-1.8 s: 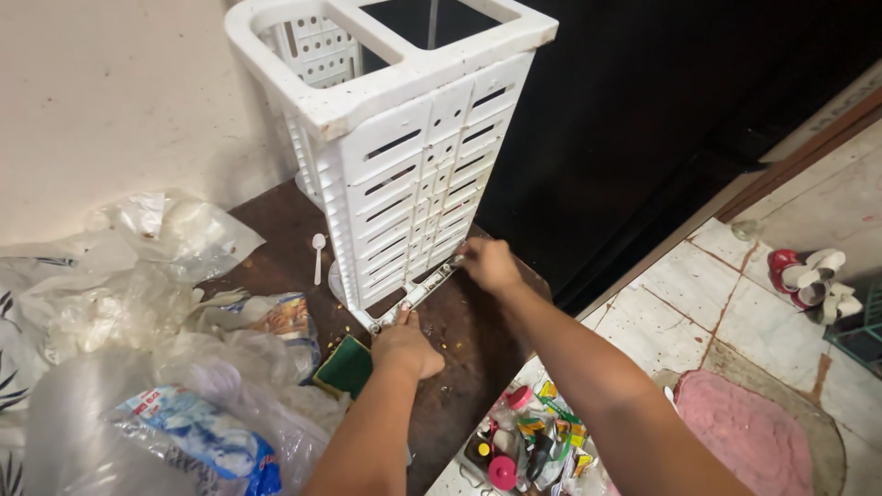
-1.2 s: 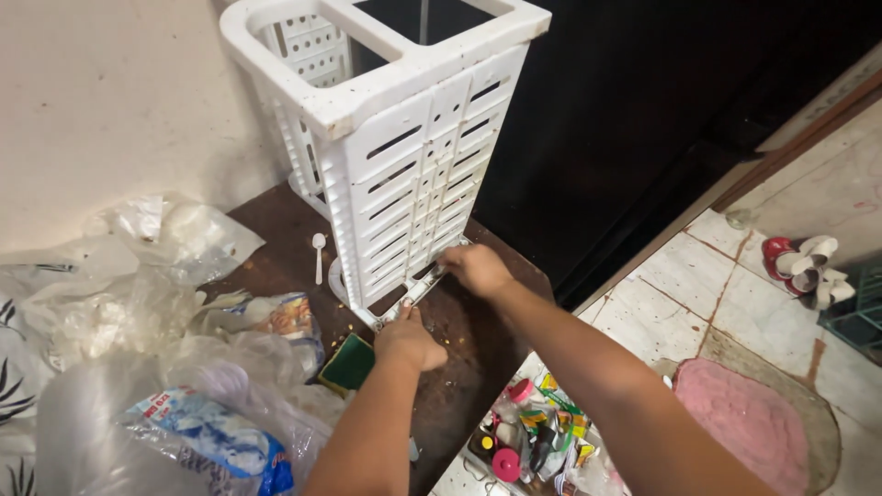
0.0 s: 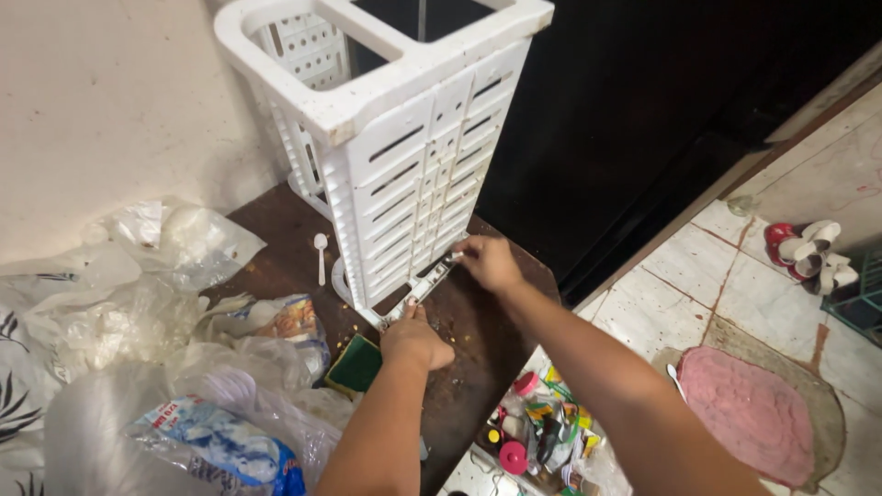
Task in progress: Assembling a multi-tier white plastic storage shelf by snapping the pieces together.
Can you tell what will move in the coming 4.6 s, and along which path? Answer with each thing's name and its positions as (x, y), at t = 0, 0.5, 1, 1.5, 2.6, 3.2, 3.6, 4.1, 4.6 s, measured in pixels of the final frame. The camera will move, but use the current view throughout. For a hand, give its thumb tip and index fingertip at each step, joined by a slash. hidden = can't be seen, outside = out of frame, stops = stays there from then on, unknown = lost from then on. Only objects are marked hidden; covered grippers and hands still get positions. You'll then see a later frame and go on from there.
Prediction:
small white plastic hook: (456, 256) (470, 256) (483, 256) (496, 256) (483, 218) (483, 233) (462, 255) (499, 278) (486, 277)
left hand: (435, 350)/(412, 302) (434, 350)/(412, 301) (437, 354)/(412, 302) (435, 353)/(413, 301) (432, 347)/(413, 300) (435, 351)/(413, 300) (434, 351)/(412, 300) (396, 299)/(380, 300) (403, 254)/(391, 230)
right hand: (458, 260)/(456, 248) (449, 267)/(441, 266) (457, 271)/(440, 261) (496, 259)/(499, 249) (480, 229)/(479, 218) (477, 242)/(486, 237) (461, 256)/(469, 247) (496, 266)/(499, 265) (450, 282)/(458, 277)

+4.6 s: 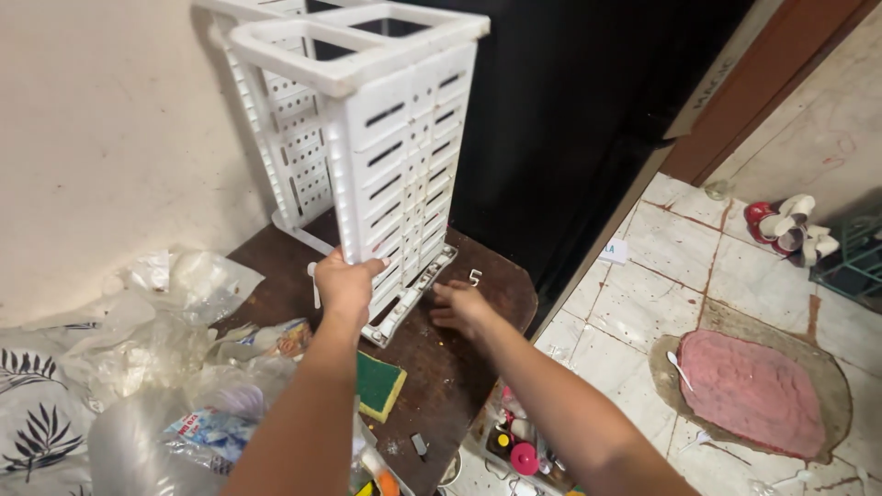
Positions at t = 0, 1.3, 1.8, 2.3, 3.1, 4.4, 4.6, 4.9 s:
white plastic two-tier shelf: (369, 165) (349, 170) (334, 174) (355, 177) (350, 149) (333, 162) (329, 162) (340, 158)
left hand: (387, 262)/(375, 243) (341, 258)/(326, 243) (346, 266)/(327, 240) (340, 239)/(238, 230) (351, 174)/(309, 177) (326, 146)/(296, 137) (305, 110)/(268, 95) (325, 115)/(267, 85)
right hand: (436, 286)/(444, 282) (427, 293)/(426, 277) (431, 281)/(427, 262) (456, 237)/(471, 228) (441, 290)/(442, 289) (452, 300)/(449, 296) (453, 300)/(451, 295) (456, 295)/(454, 289)

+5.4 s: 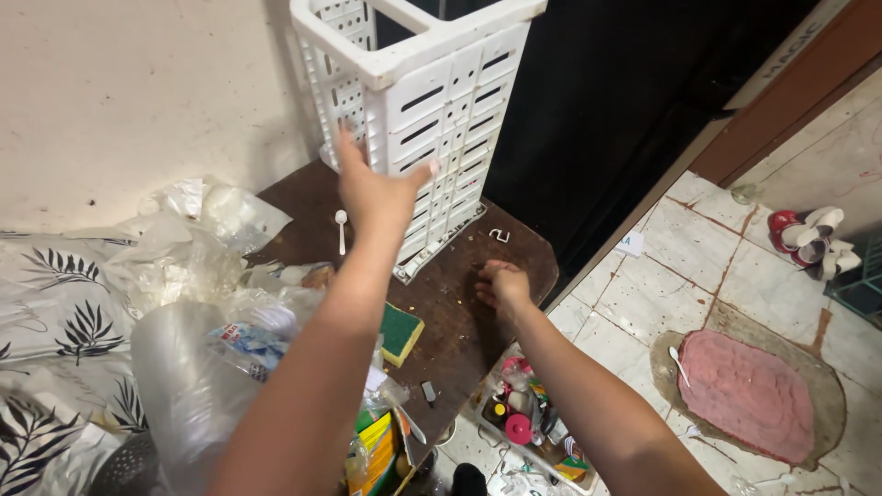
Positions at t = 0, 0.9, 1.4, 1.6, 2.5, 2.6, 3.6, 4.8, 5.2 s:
white plastic two-tier shelf: (416, 124) (417, 94) (408, 100) (384, 111) (420, 107) (436, 108) (455, 117) (475, 159) (458, 159)
left hand: (435, 165)/(346, 120) (395, 126)/(351, 113) (390, 87)/(329, 71) (349, 88)/(297, 66) (386, 117)/(342, 91) (400, 129)/(358, 101) (436, 187)/(391, 178) (378, 201)/(346, 165) (325, 157)/(310, 147)
right hand: (487, 270)/(488, 262) (465, 239)/(471, 232) (451, 217)/(452, 212) (449, 228)/(450, 222) (454, 255)/(453, 245) (457, 254)/(455, 242) (497, 239)/(494, 242) (558, 212)/(569, 211) (546, 238)/(550, 230)

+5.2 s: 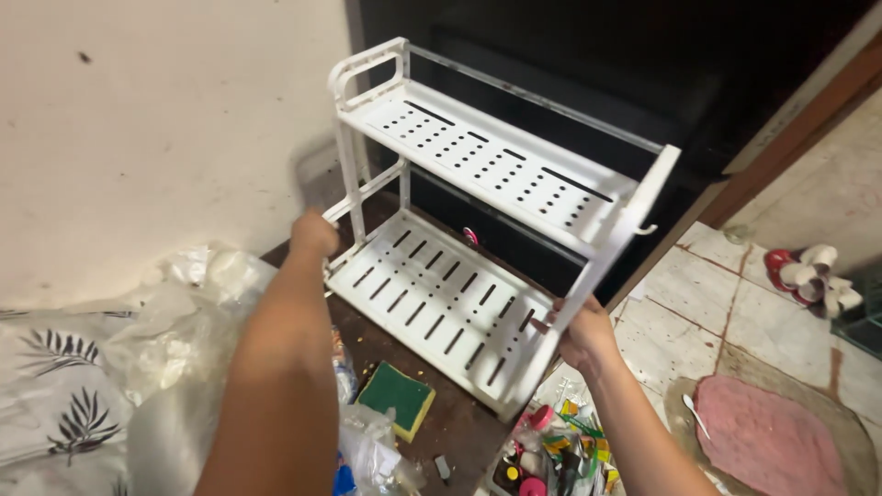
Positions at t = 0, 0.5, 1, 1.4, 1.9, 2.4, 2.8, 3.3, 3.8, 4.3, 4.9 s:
white plastic two-tier shelf: (466, 227) (513, 209) (455, 221) (460, 232) (476, 216) (473, 218) (492, 235) (628, 252) (624, 321) (584, 332) (558, 317)
left hand: (335, 229)/(321, 219) (354, 167)/(326, 129) (352, 246)/(307, 205) (336, 241)/(307, 230) (288, 158)/(270, 159) (289, 127)/(263, 129) (347, 117)/(318, 84) (615, 179)/(662, 115) (565, 268)/(609, 230) (421, 198)/(410, 153) (431, 194)/(395, 137)
right hand: (558, 303)/(560, 295) (597, 305)/(602, 300) (610, 315)/(616, 300) (548, 321)/(580, 288) (566, 316)/(579, 292) (560, 325)/(576, 299) (527, 349)/(540, 333) (537, 347)/(532, 341) (507, 363)/(509, 362) (515, 245)/(500, 207) (506, 241)/(477, 188)

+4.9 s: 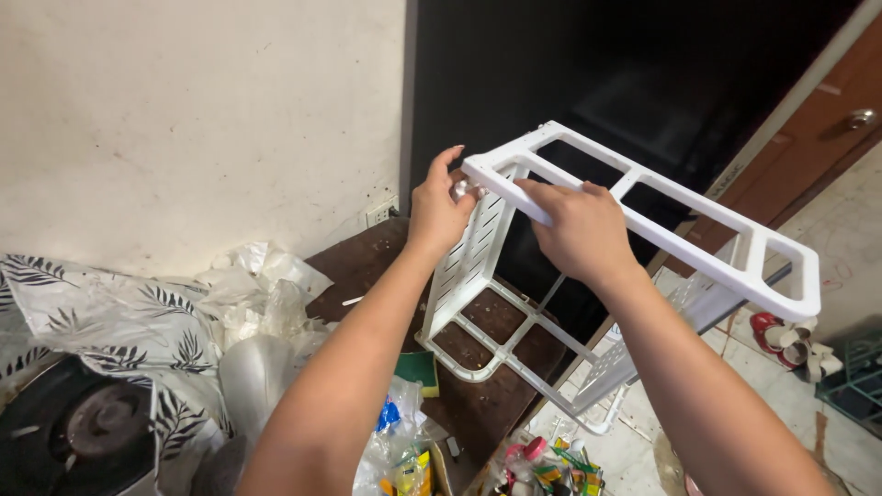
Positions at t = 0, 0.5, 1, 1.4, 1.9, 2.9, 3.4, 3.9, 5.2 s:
white plastic two-tier shelf: (568, 282) (571, 278) (573, 282) (575, 278) (578, 277) (574, 272) (550, 306) (562, 302) (551, 307)
left hand: (479, 190)/(458, 147) (478, 190)/(466, 150) (480, 193)/(464, 145) (478, 193)/(469, 145) (453, 166)/(477, 164) (475, 196)/(485, 154) (496, 158)/(504, 113) stops
right hand: (535, 220)/(518, 182) (533, 229)/(513, 188) (533, 225)/(513, 187) (534, 227)/(511, 191) (536, 229)/(518, 197) (553, 218)/(515, 182) (574, 178)/(540, 146) (577, 180)/(537, 146) (579, 183)/(536, 137)

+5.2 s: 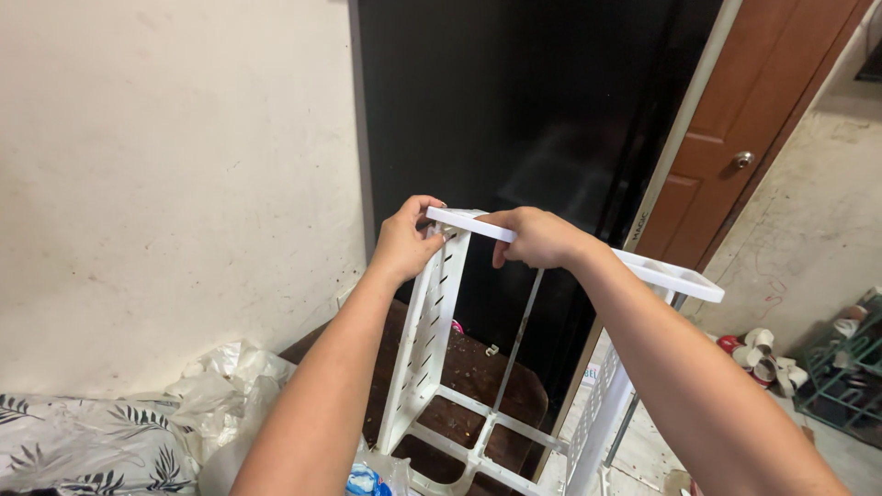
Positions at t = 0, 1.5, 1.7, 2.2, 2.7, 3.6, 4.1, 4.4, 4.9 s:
left hand: (441, 236)/(439, 205) (452, 236)/(446, 203) (447, 235)/(445, 205) (448, 238)/(446, 215) (417, 243)/(431, 225) (423, 289)/(426, 262) (430, 298)/(428, 291) (418, 291)/(419, 280) (411, 313)/(423, 268)
right hand: (513, 252)/(472, 220) (520, 247)/(476, 217) (520, 248)/(473, 219) (514, 258)/(475, 227) (477, 299)/(443, 256) (470, 238)/(455, 235) (484, 241)/(467, 240) (468, 244)/(451, 232) (462, 243)/(443, 234)

